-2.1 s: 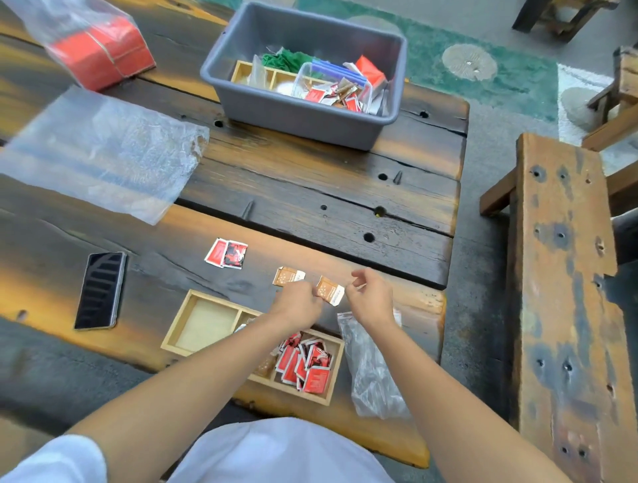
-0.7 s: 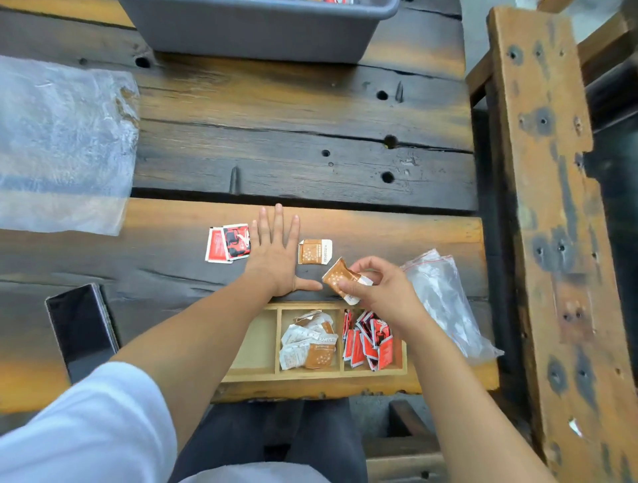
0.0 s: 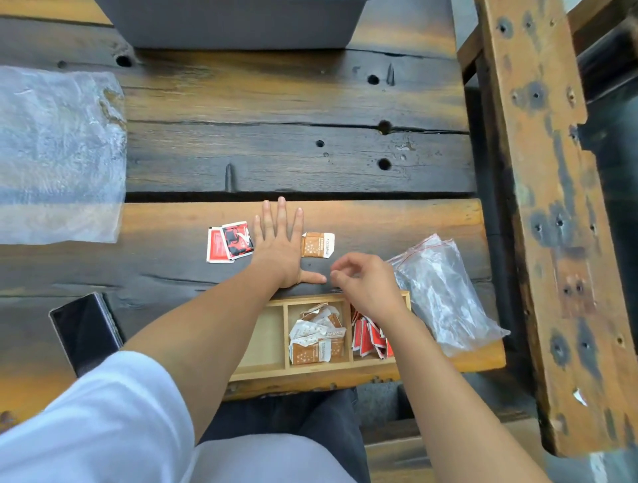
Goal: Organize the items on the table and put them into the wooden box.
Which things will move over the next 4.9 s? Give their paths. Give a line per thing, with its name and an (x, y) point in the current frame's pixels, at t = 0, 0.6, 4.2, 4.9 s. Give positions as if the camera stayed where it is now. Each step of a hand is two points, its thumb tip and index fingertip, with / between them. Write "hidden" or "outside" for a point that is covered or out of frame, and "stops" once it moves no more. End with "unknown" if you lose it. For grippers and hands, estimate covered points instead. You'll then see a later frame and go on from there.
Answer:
brown and white sauce packet: (317, 245) (327, 250) (323, 323) (323, 323)
red sachet with white border: (217, 245) (217, 245) (364, 281) (380, 318)
left hand: (331, 273)/(293, 205) (331, 272)/(293, 204) (330, 275)/(294, 207) (322, 261)/(297, 214)
right hand: (337, 271)/(331, 270) (332, 253)/(337, 252) (369, 273)/(365, 282) (443, 322)/(453, 312)

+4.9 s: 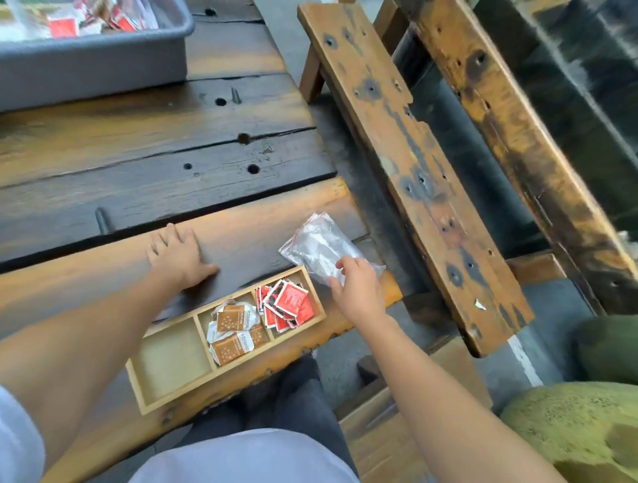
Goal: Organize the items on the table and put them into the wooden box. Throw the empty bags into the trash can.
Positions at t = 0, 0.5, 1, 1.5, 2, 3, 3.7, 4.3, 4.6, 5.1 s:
small clear zip bag: (331, 249) (348, 257) (367, 253) (419, 231) (386, 248) (367, 229) hidden hidden hidden hidden
clear zip bag with red strip: (321, 253) (321, 253) (321, 253) (321, 253) (321, 253) (321, 253) (328, 255) (371, 223) (393, 228) (362, 243)
left hand: (222, 266)/(186, 233) (347, 280)/(335, 285) (376, 265)/(360, 276) (423, 243)/(421, 245) (381, 255)/(372, 258) (380, 234)/(377, 242) (349, 269)/(331, 274) (369, 233)/(374, 242) (383, 221)/(381, 229) (361, 236)/(353, 239)
right hand: (332, 275)/(338, 266) (361, 261)/(369, 258) (387, 268)/(378, 259) (433, 253)/(426, 246) (400, 266)/(400, 262) (388, 244)/(390, 243) (365, 259)/(360, 249) (399, 228)/(401, 229) (417, 234)/(421, 231) (381, 260)/(385, 256)

